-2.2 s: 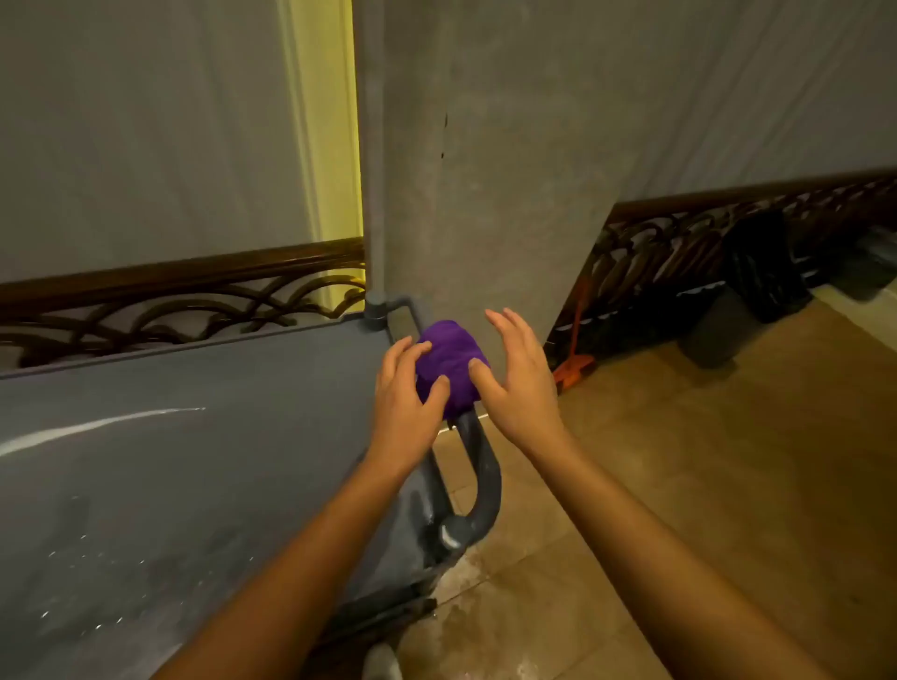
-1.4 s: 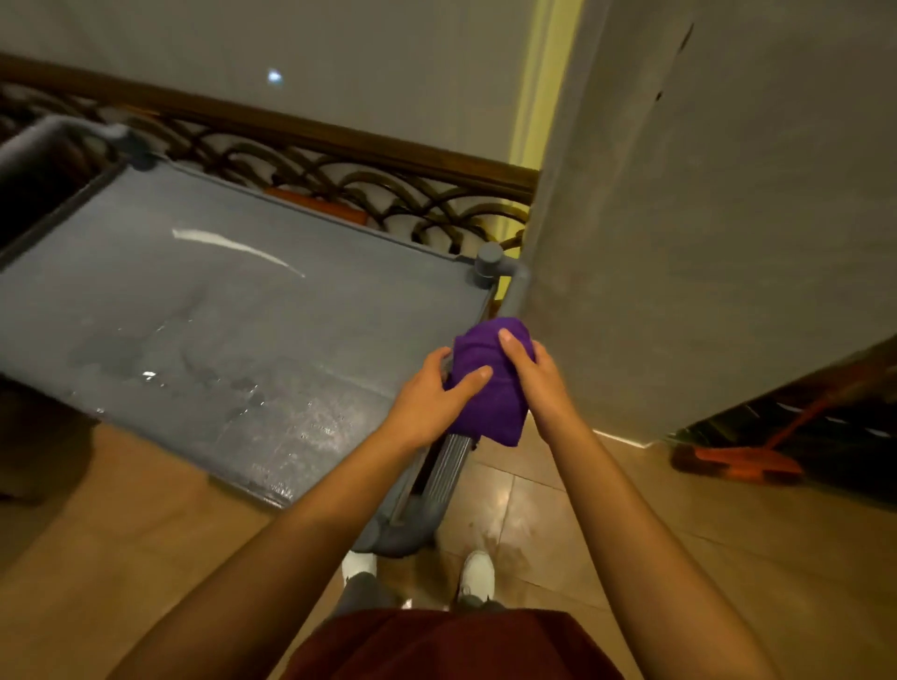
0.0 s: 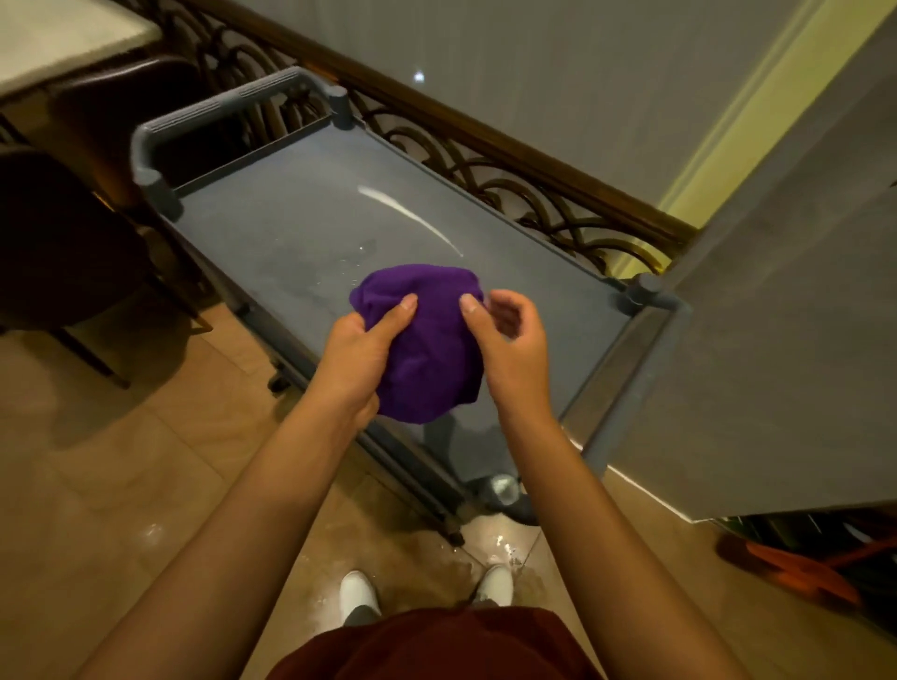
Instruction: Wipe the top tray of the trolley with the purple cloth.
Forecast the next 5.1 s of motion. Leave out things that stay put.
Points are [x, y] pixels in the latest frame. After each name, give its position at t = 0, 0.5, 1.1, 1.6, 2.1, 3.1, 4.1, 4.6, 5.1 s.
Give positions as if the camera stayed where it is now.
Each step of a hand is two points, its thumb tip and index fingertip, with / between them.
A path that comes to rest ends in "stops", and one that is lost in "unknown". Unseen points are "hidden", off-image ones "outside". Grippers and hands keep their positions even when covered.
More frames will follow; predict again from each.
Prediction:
purple cloth: [422, 341] [321, 325] [331, 296] [414, 270] [330, 258] [451, 244] [452, 236] [457, 215] [393, 177]
left hand: [416, 301]/[420, 295] [288, 300]/[301, 292] [275, 226]/[316, 241] [382, 217]/[397, 225] [301, 185]/[316, 203] [320, 186]/[324, 179] [309, 202]/[303, 170] [288, 212]/[290, 171] [250, 200]/[256, 164]
right hand: [466, 302]/[484, 297] [338, 317]/[344, 303] [349, 254]/[330, 248] [464, 235]/[416, 236] [330, 230]/[342, 242] [449, 225]/[469, 233] [428, 231]/[456, 222] [430, 217]/[459, 212] [385, 173]/[408, 162]

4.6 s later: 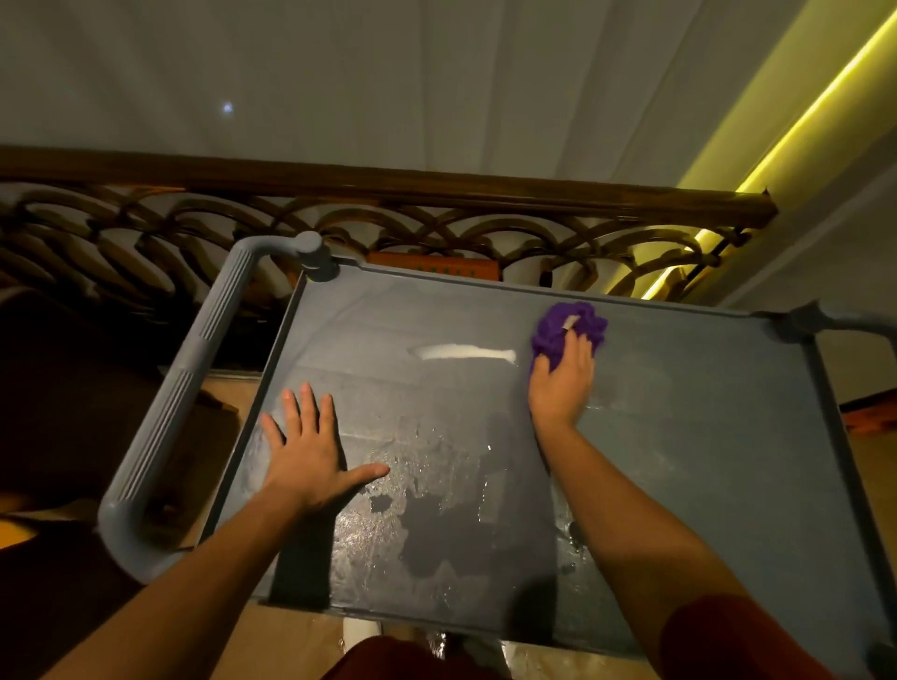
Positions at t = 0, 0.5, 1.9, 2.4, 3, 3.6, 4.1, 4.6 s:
purple cloth: [568, 334] [458, 324] [376, 542] [271, 483] [413, 563] [332, 538] [502, 526] [555, 500]
left hand: [383, 464]/[322, 391] [341, 494]/[278, 417] [350, 603]/[264, 509] [326, 622]/[229, 584] [328, 646]/[231, 589] [281, 583]/[220, 527] [303, 593]/[253, 527] [389, 582]/[322, 521]
right hand: [544, 355]/[571, 330] [456, 329]/[472, 300] [394, 523]/[370, 529] [267, 513]/[249, 488] [419, 607]/[397, 578] [321, 590]/[298, 545] [497, 568]/[500, 518] [568, 546]/[555, 496]

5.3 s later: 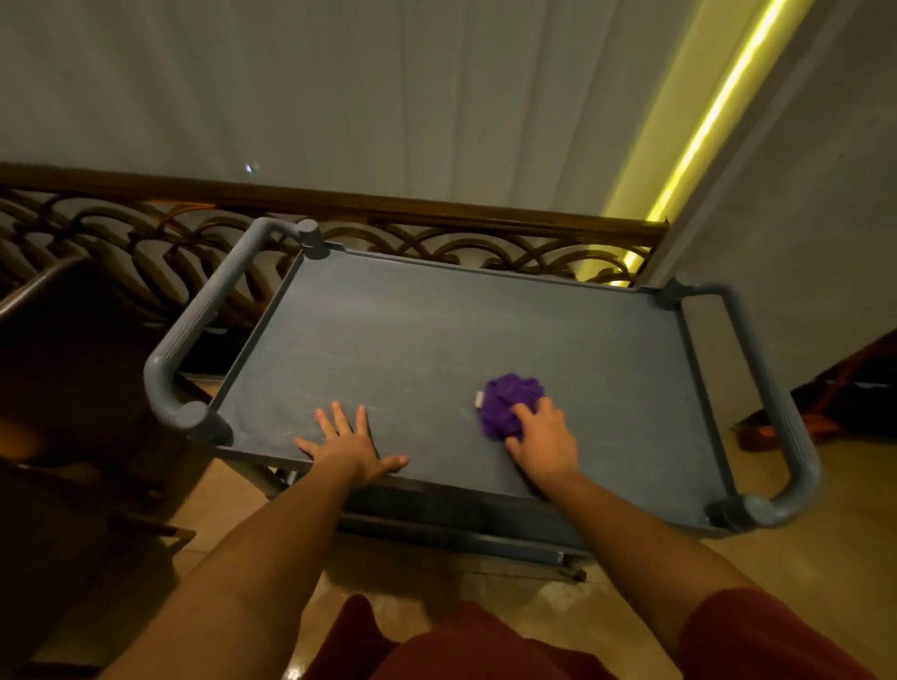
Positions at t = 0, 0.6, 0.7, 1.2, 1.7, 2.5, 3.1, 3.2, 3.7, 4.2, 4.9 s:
purple cloth: [510, 404] [678, 452] [666, 454] [536, 445] [520, 507] [516, 372] [465, 306] [452, 306] [430, 320] [463, 424] [371, 342]
left hand: [406, 458]/[358, 406] [484, 480]/[449, 421] [484, 473]/[447, 421] [477, 464]/[442, 420] [443, 513]/[432, 430] [402, 441]/[376, 378] [406, 439]/[368, 376] [415, 436]/[378, 372] [416, 440]/[378, 374] [414, 442]/[378, 375] [382, 459]/[336, 389]
right hand: [509, 441]/[514, 417] [687, 483]/[694, 453] [660, 488]/[673, 463] [514, 479]/[529, 447] [537, 506]/[512, 503] [519, 376]/[532, 356] [457, 307]/[467, 284] [445, 310]/[455, 282] [419, 337]/[418, 317] [471, 443]/[462, 431] [380, 362]/[367, 347]

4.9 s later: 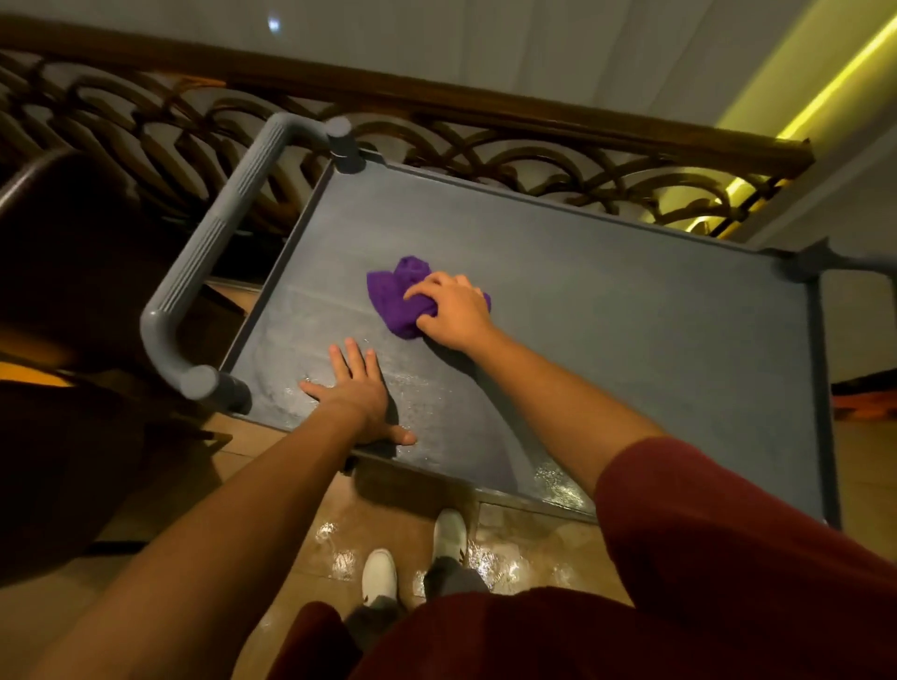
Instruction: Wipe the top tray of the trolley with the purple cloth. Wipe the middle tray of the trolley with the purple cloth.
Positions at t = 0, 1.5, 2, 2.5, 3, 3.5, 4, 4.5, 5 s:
purple cloth: [411, 297] [552, 596] [551, 676] outside [579, 598] [580, 491] [543, 452] [537, 426] [567, 410]
left hand: [417, 441]/[367, 350] [566, 577]/[548, 553] outside/[554, 631] outside/[589, 637] [584, 592]/[585, 557] [592, 486]/[593, 456] [549, 437]/[545, 418] [543, 415]/[537, 396] [460, 392]/[451, 363]
right hand: [420, 324]/[406, 302] [548, 648]/[567, 577] outside/[579, 667] outside/[640, 673] [627, 584]/[608, 565] [592, 488]/[604, 470] [554, 459]/[586, 433] [513, 433]/[542, 407] [565, 403]/[568, 399]

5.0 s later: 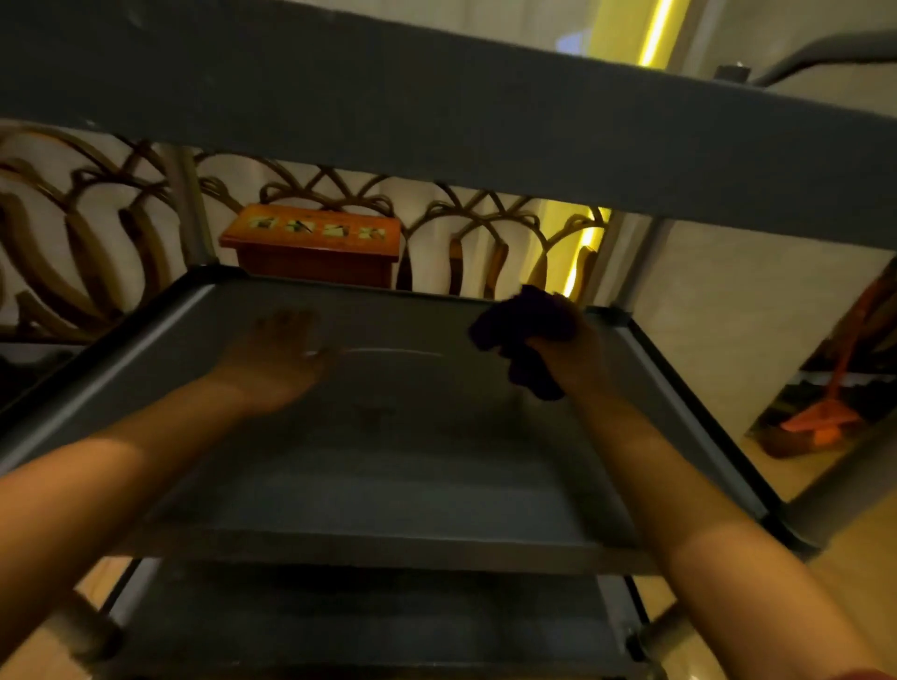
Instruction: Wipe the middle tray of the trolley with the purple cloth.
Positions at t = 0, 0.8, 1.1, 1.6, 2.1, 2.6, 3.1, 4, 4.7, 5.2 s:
purple cloth: [526, 338] [364, 331] [350, 323] [167, 371] [184, 370] [270, 479] [430, 375] [592, 382] [394, 450] [310, 453]
left hand: [337, 345]/[317, 310] [256, 431]/[199, 389] [170, 458]/[116, 411] [162, 447]/[92, 398] [132, 432]/[62, 393] [164, 410]/[117, 385] [221, 444]/[169, 414] [261, 418]/[219, 396] [268, 413]/[220, 399] [123, 454]/[110, 421]
right hand: [519, 318]/[521, 320] [358, 339]/[357, 341] [358, 329]/[373, 322] [163, 401]/[157, 364] [208, 399]/[186, 372] [269, 484]/[254, 431] [430, 372]/[443, 347] [583, 386]/[592, 372] [365, 448]/[373, 418] [278, 464]/[301, 408]

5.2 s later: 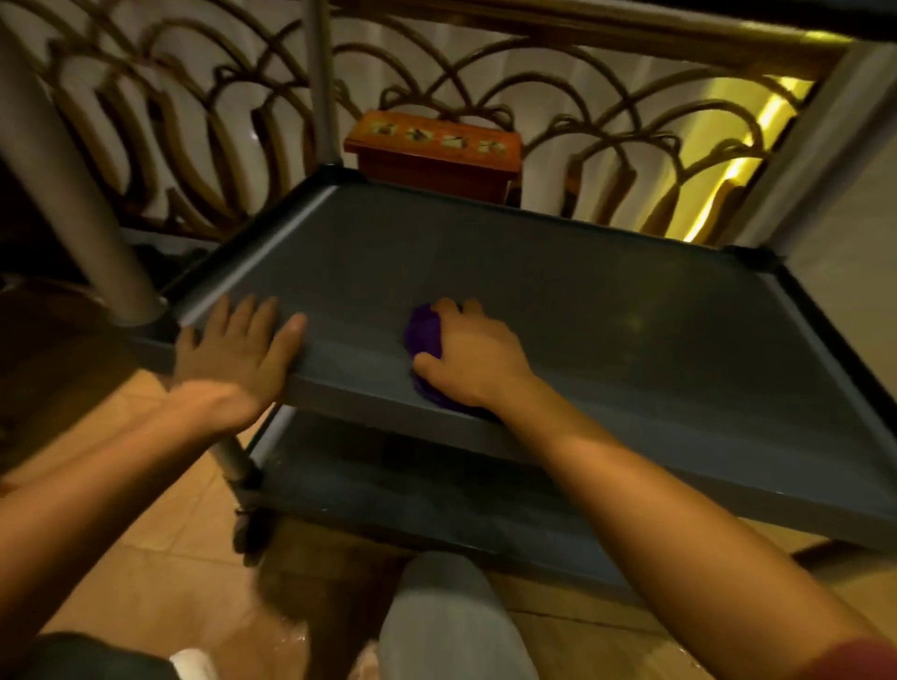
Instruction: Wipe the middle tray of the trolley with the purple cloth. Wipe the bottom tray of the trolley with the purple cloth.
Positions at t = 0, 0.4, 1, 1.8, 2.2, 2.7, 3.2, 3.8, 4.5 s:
purple cloth: [442, 353] [255, 292] [262, 336] [482, 478] [499, 496] [503, 488] [499, 458] [568, 442] [579, 435]
left hand: [293, 324]/[275, 298] [270, 292]/[245, 276] [219, 250]/[239, 280] [291, 408]/[258, 339] [293, 493]/[277, 418] [345, 481]/[343, 427] [410, 466]/[405, 420] [403, 483]/[393, 438] [384, 481]/[374, 433]
right hand: [415, 357]/[434, 310] [237, 309]/[252, 274] [264, 397]/[246, 326] [483, 517]/[491, 478] [490, 532]/[499, 491] [512, 480]/[522, 460] [492, 467]/[518, 438] [559, 450]/[591, 438] [571, 437]/[580, 431]

